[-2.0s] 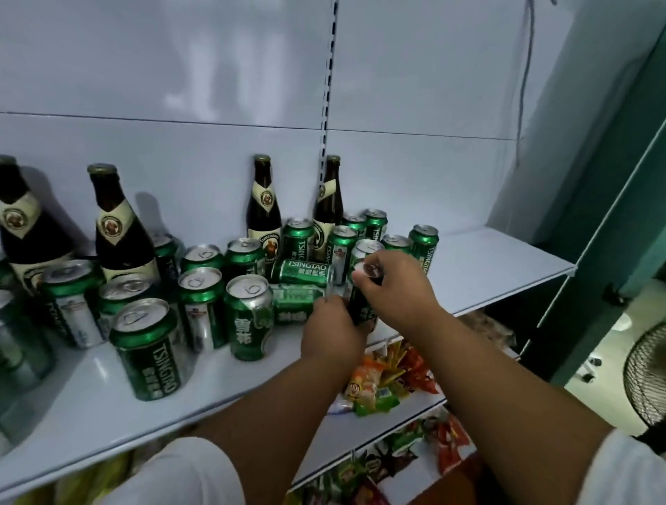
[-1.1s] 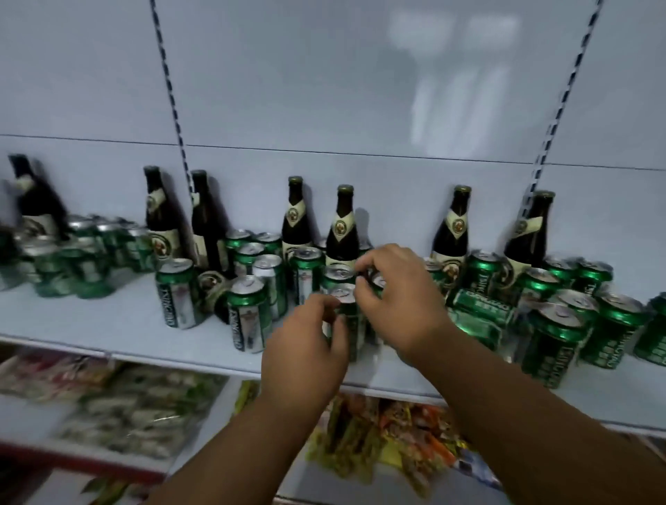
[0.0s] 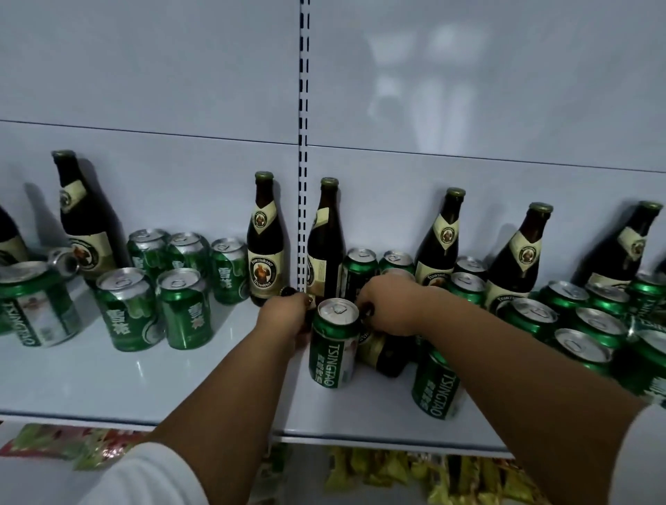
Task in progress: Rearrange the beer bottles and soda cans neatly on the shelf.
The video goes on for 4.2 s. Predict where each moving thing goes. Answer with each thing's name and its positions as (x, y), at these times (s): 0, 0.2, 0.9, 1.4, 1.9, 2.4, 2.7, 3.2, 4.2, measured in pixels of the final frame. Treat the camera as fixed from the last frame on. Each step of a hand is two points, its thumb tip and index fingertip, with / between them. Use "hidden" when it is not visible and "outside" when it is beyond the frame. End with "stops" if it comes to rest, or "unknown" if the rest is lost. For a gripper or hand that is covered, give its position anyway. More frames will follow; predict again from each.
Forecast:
brown beer bottle with cream label: (375, 349) (376, 350) (368, 298) (396, 180) (126, 277) outside outside (60, 189) (74, 231)
left hand: (312, 293)/(314, 302) (319, 288)/(315, 299) (369, 249)/(351, 239) (375, 127)/(377, 99) (50, 267)/(126, 273) outside outside (66, 217)/(48, 170) outside
right hand: (367, 319)/(362, 316) (370, 332)/(360, 316) (359, 316)/(362, 271) (372, 210)/(401, 165) (46, 202)/(109, 184) outside outside outside/(13, 110) (25, 191)/(64, 183)

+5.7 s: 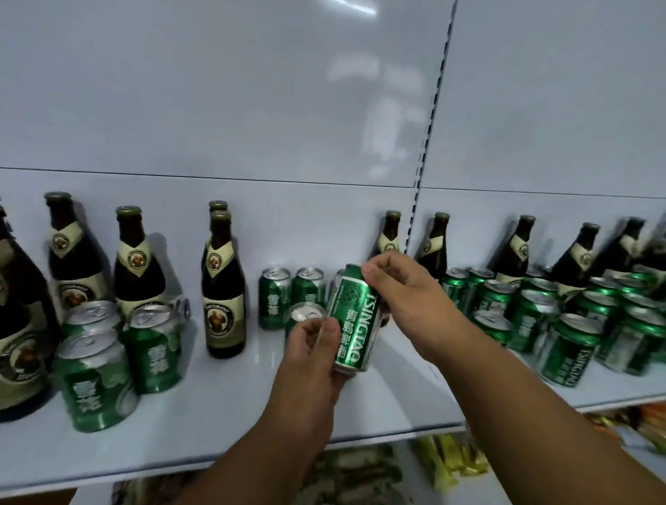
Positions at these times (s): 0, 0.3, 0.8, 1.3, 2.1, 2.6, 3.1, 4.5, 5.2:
green Tsingtao can: (354, 321) (501, 335) (649, 364) (614, 347) (601, 349) (601, 349) (601, 349) hidden hidden
green Snow beer can: hidden hidden (537, 313) (537, 313) (537, 313) (545, 304) (564, 277) (384, 328) (383, 315)
left hand: (332, 323)/(337, 317) (501, 331)/(491, 334) outside/(652, 359) (647, 367)/(612, 343) (567, 321)/(570, 331) (539, 312)/(544, 307) (590, 296)/(568, 264) (383, 357)/(387, 338) (104, 287)/(117, 266)
right hand: (361, 264)/(361, 279) (520, 283)/(520, 295) outside (633, 322)/(657, 321) (595, 307)/(596, 305) (542, 285)/(553, 282) (584, 231)/(588, 243) (392, 306)/(383, 293) (159, 283)/(151, 279)

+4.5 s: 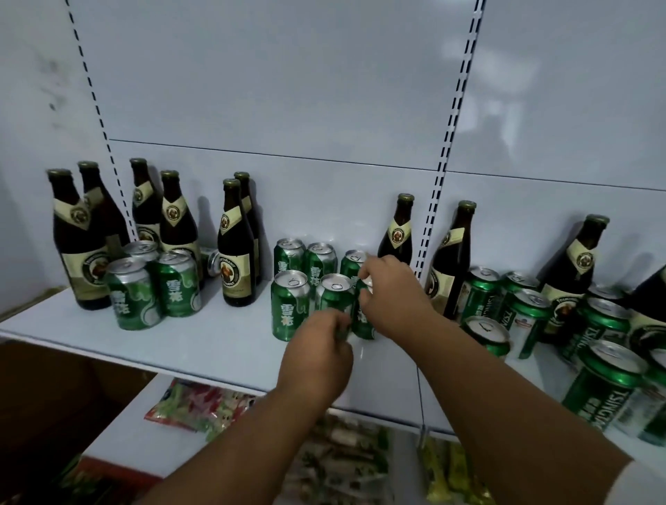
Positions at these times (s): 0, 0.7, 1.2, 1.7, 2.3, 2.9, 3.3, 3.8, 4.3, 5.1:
green Snow beer can: (363, 310) (371, 299) stops
brown beer bottle with cream label: (178, 224) (178, 224) (166, 219) (162, 222) (110, 163) stops
green Tsingtao can: (210, 262) (210, 262) (210, 262) (210, 262) (220, 259) (223, 253) (199, 218) (163, 148) (176, 161) (328, 340)
left hand: (339, 334)/(351, 317) (122, 224)/(134, 210) (160, 202)/(176, 201) (194, 205)/(195, 204) (199, 250)/(210, 246) (200, 251)/(206, 248) (187, 217)/(192, 195) (150, 139)/(135, 104) (133, 149)/(146, 153) (296, 357)/(307, 324)
right hand: (365, 288)/(361, 274) (163, 228)/(160, 225) (169, 185)/(191, 181) (205, 181)/(197, 177) (181, 206)/(179, 198) (188, 219)/(183, 215) (180, 203)/(180, 192) (161, 187)/(171, 162) (162, 143)/(175, 137) (266, 338)/(327, 331)

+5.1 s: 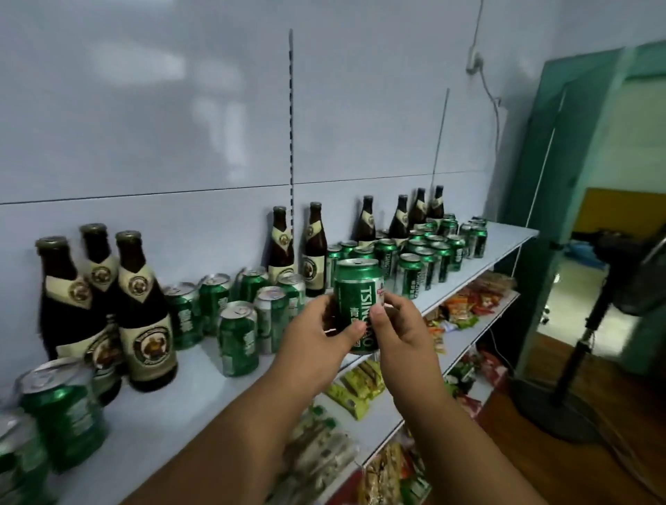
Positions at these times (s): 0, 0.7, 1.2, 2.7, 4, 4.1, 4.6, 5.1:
green Tsingtao can: (360, 304) (424, 245) (398, 245) hidden hidden hidden hidden hidden
brown beer bottle with cream label: (314, 253) (314, 253) (314, 253) (318, 257) (124, 241) (72, 226) outside outside
left hand: (362, 320)/(355, 297) (430, 266)/(408, 247) (399, 261)/(382, 239) (327, 221)/(313, 224) (145, 114)/(134, 121) (97, 85)/(84, 95) outside outside
right hand: (373, 303)/(370, 292) (417, 237)/(421, 232) (394, 235)/(398, 233) (337, 232)/(330, 230) (136, 301)/(122, 267) (60, 287)/(63, 256) outside outside

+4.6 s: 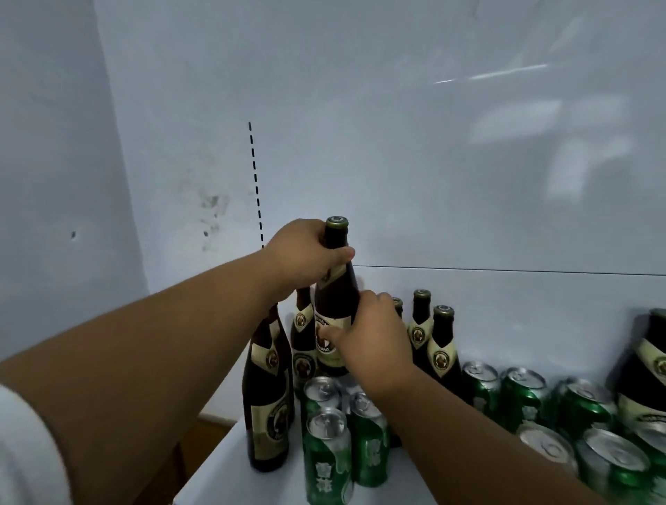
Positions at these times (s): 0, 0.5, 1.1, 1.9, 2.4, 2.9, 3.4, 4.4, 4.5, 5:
brown beer bottle with cream label: (336, 302) (337, 323) (343, 341) stops
green Snow beer can: (369, 439) (369, 439) (369, 439) (365, 442) (418, 451) outside outside outside stops
green Snow beer can: (328, 458) (328, 458) (328, 458) (328, 458) (328, 458) (328, 458) (328, 458) (325, 455) (320, 452) outside
left hand: (353, 248)/(346, 248) (351, 288)/(338, 280) (358, 311)/(338, 297) (334, 361)/(340, 350) (403, 478)/(409, 411) outside outside outside/(299, 462) (337, 495)/(312, 452) outside
right hand: (321, 322)/(350, 302) (340, 320)/(348, 312) (341, 336)/(344, 326) (345, 407)/(342, 396) (407, 445)/(414, 394) outside outside (298, 453)/(329, 406) (293, 450)/(321, 405) (511, 496)/(532, 470)

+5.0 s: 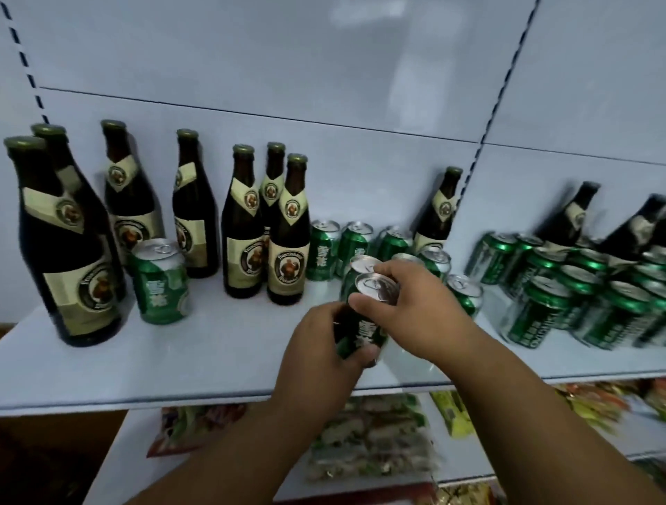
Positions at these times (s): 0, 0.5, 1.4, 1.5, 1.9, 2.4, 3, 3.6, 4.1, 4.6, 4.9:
green Snow beer can: (366, 318) (413, 316) (418, 312) stops
green Snow beer can: (159, 281) (159, 281) (158, 281) (156, 280) (233, 263) (519, 224) (536, 271) (509, 273) (521, 262) stops
brown beer bottle with cream label: (437, 213) (437, 213) (437, 213) (437, 213) (437, 213) (437, 213) (437, 213) (437, 213) (450, 213) (471, 127) (345, 196)
left hand: (379, 347)/(368, 318) (432, 345)/(410, 320) (209, 315)/(168, 295) (200, 308)/(154, 285) (251, 296)/(223, 254) (503, 255)/(486, 201) (499, 268)/(478, 250) (457, 228)/(450, 229) (471, 176)/(459, 177) (489, 27)/(484, 51) (372, 47)/(361, 86)
right hand: (346, 296)/(362, 278) (413, 301)/(416, 268) (151, 275)/(151, 242) (143, 281)/(161, 259) (233, 235)/(267, 244) (511, 176)/(521, 169) (499, 247)/(505, 235) (469, 263)/(472, 246) (465, 222)/(466, 210) (486, 166)/(463, 160) (352, 226)/(350, 217)

